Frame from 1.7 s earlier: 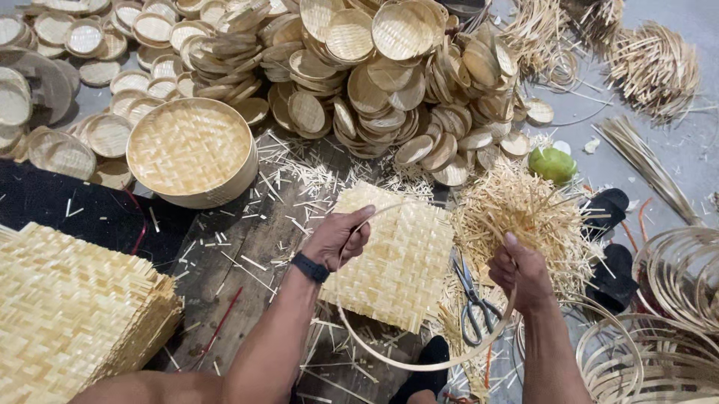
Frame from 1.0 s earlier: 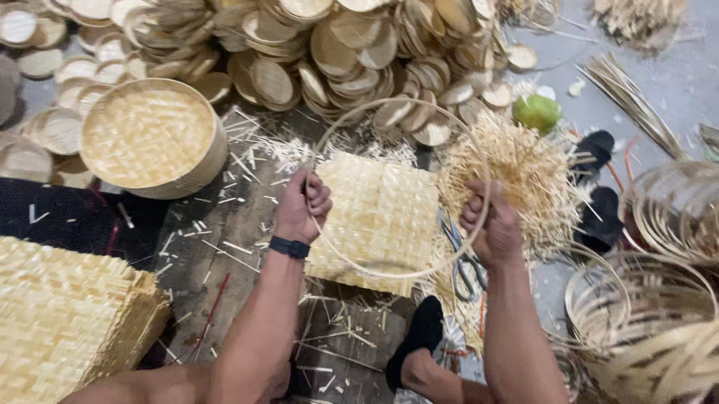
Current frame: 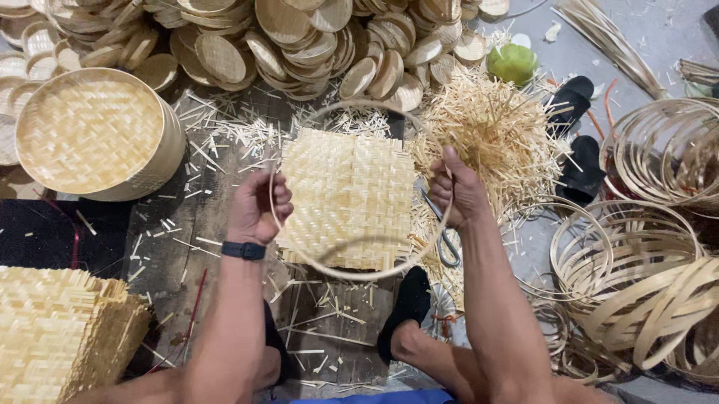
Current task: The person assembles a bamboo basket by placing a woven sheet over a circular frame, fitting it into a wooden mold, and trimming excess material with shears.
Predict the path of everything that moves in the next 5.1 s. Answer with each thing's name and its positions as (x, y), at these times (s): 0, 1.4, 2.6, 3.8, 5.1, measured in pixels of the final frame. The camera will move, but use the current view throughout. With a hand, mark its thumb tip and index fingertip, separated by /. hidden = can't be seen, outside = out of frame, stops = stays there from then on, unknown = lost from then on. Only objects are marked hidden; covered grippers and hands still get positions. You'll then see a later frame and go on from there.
thin bamboo hoop: (362, 190) (343, 207) (347, 210) (348, 201) (342, 216)
woven bamboo sheet: (347, 200) (347, 200) (347, 200) (350, 196) (342, 216)
left hand: (267, 168)/(271, 181) (285, 211)/(278, 199) (292, 209)/(286, 206) (355, 148)/(356, 143) (315, 152)/(308, 170)
right hand: (452, 147)/(440, 170) (404, 209)/(408, 204) (406, 206)/(411, 205) (322, 255)/(319, 225) (388, 165)/(390, 182)

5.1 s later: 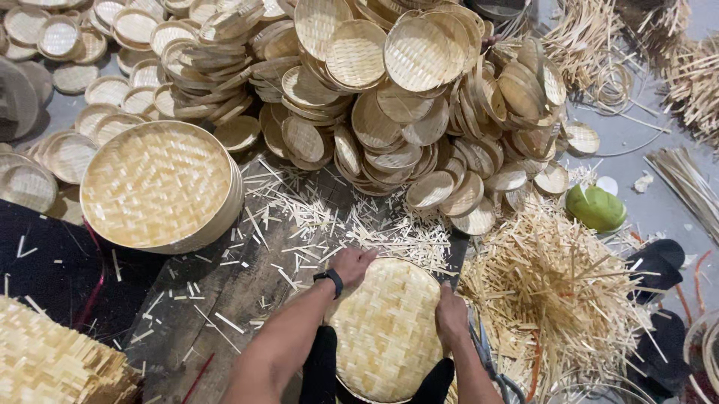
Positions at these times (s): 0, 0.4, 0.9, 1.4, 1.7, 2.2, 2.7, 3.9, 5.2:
thin bamboo hoop: (385, 330) (388, 333) (392, 329) (399, 317) (393, 330) (382, 321) (408, 322) (390, 348) (395, 349)
woven bamboo sheet: (385, 330) (388, 331) (392, 328) (399, 314) (393, 327) (382, 319) (408, 322) (390, 348) (395, 349)
round wooden mold: hidden hidden hidden hidden hidden hidden (409, 316) (388, 343) (390, 346)
metal shears: (492, 368) (492, 368) (492, 368) (492, 368) (492, 368) (492, 368) (492, 368) (492, 368) (464, 397)
left hand: (375, 252)/(362, 265) (357, 256)/(350, 271) (360, 253)/(352, 268) (335, 272)/(322, 276) (310, 277)/(298, 278) (320, 263)/(323, 279) (339, 255)/(335, 255) (373, 347)/(356, 306) (416, 376)/(426, 327)
right hand: (446, 285)/(442, 301) (438, 300)/(455, 291) (339, 370)/(346, 341) (376, 348)/(387, 322) (484, 372)/(492, 351) (452, 319)/(427, 314) (494, 322)/(475, 325) (402, 352)/(417, 319) outside/(468, 393)

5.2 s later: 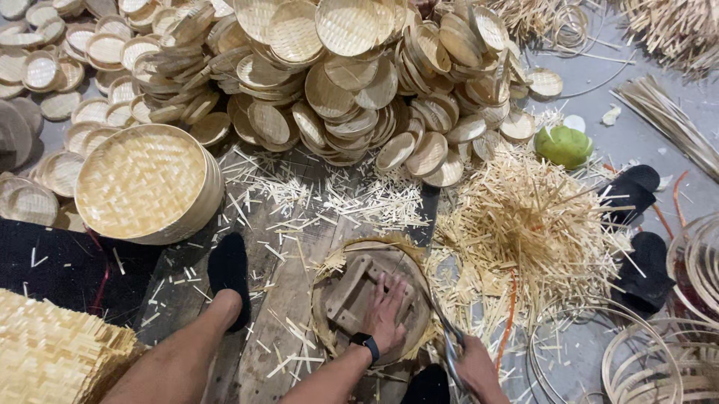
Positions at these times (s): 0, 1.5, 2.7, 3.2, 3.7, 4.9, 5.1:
thin bamboo hoop: (372, 303) (373, 312) (366, 320) (368, 317) (364, 314) (360, 313) (353, 310)
woven bamboo sheet: (372, 303) (373, 312) (366, 320) (368, 317) (365, 313) (361, 313) hidden
round wooden mold: (372, 303) (372, 313) (364, 320) (366, 318) (362, 315) (359, 315) (352, 311)
metal shears: (452, 340) (431, 310) (440, 321) (436, 327) (436, 328) (421, 309) (441, 324)
left hand: (400, 326)/(403, 280) (410, 329)/(375, 293) (363, 372)/(379, 321) (370, 361)/(384, 314) (387, 350)/(378, 292) (355, 365)/(388, 322) (371, 345)/(361, 308)
right hand: (445, 348)/(458, 337) (438, 324)/(453, 320) (441, 333)/(459, 320) (440, 336)/(450, 332) (436, 341)/(449, 342) (416, 315)/(433, 310) (434, 334)/(448, 336)

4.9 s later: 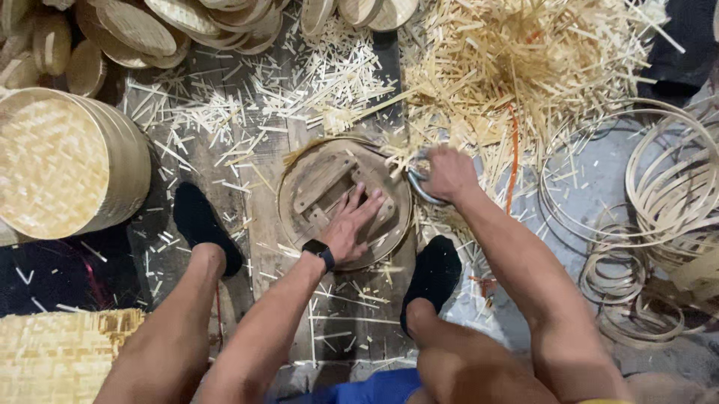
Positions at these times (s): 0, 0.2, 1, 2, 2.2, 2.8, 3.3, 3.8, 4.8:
thin bamboo hoop: (345, 203) (337, 202) (348, 209) (339, 208) (340, 205) (343, 208) (350, 200) (355, 193) (357, 174)
round wooden mold: (345, 204) (336, 202) (346, 208) (337, 206) (338, 203) (340, 206) (328, 195) stops
metal shears: (416, 171) (441, 179) (404, 169) (395, 165) (417, 172) (428, 159) (471, 148) stops
left hand: (362, 247)/(381, 199) (371, 225)/(351, 192) (383, 250)/(370, 203) (386, 209)/(334, 179) (380, 227)/(349, 180) (381, 230)/(354, 182) (403, 144)/(383, 143) (408, 142)/(396, 138) (295, 184)/(297, 184)
right hand: (415, 176)/(434, 163) (438, 189)/(456, 185) (414, 185)/(438, 164) (411, 177)/(426, 157) (431, 186)/(446, 181) (432, 174)/(443, 169) (420, 189)/(423, 190) (424, 179)/(423, 182) (413, 195)/(414, 198)

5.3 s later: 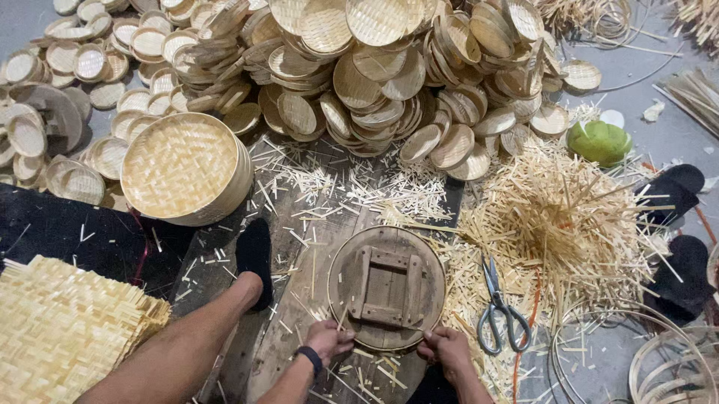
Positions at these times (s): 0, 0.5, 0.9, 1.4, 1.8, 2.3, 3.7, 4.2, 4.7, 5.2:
thin bamboo hoop: (386, 288) (381, 294) (370, 270) (351, 229) (381, 271) (380, 265) (157, 178) (167, 177) stops
woven bamboo sheet: hidden hidden hidden (351, 229) (381, 271) (380, 265) (157, 178) (167, 177) stops
round wooden mold: (386, 288) (386, 288) (408, 269) (437, 339) hidden hidden (367, 277) stops
woven bamboo sheet: (62, 331) (62, 331) (62, 331) (62, 331) (62, 331) (62, 331) (62, 331) (13, 380) outside outside
left hand: (347, 331)/(343, 325) (340, 318)/(337, 311) (379, 290)/(369, 276) (286, 213)/(289, 210) (330, 227)/(327, 234) (419, 339)/(424, 307) (169, 258)/(154, 231) (125, 337)/(107, 330) (56, 374)/(50, 372) outside
right hand: (427, 331)/(426, 335) (428, 325)/(442, 315) (433, 265)/(428, 252) (475, 318)/(448, 305) (450, 340)/(428, 337) (427, 354)/(429, 358) (429, 339)/(431, 339) (429, 343)/(430, 344) (431, 341)/(431, 342) (425, 345)/(427, 345)

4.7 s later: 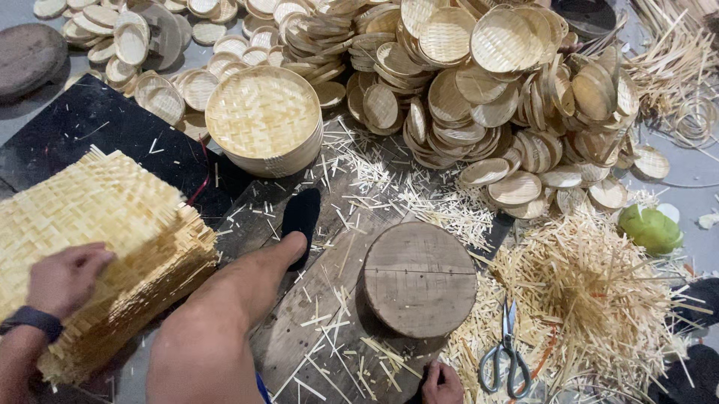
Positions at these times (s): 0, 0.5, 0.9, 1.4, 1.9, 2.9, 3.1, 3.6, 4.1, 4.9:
woven bamboo sheet: (73, 230) (81, 35) (418, 300) (404, 302) (440, 336) (383, 293) (385, 288) (423, 293) stops
thin bamboo hoop: hidden hidden outside outside outside outside outside (594, 336) outside outside
left hand: (108, 256)/(100, 254) (160, 158)/(155, 139) (392, 357)/(406, 341) (357, 277)/(352, 272) (414, 375)/(419, 367) (346, 274)/(336, 256) (350, 269)/(336, 243) (476, 245)/(486, 254) (482, 264)/(463, 328) (473, 276)/(458, 307)
right hand: (433, 359)/(432, 360) (427, 360)/(427, 361) (479, 353)/(465, 345) (448, 343)/(476, 344) (394, 344)/(409, 318) outside outside outside/(486, 397) (467, 316)/(526, 324) (505, 306)/(557, 323)

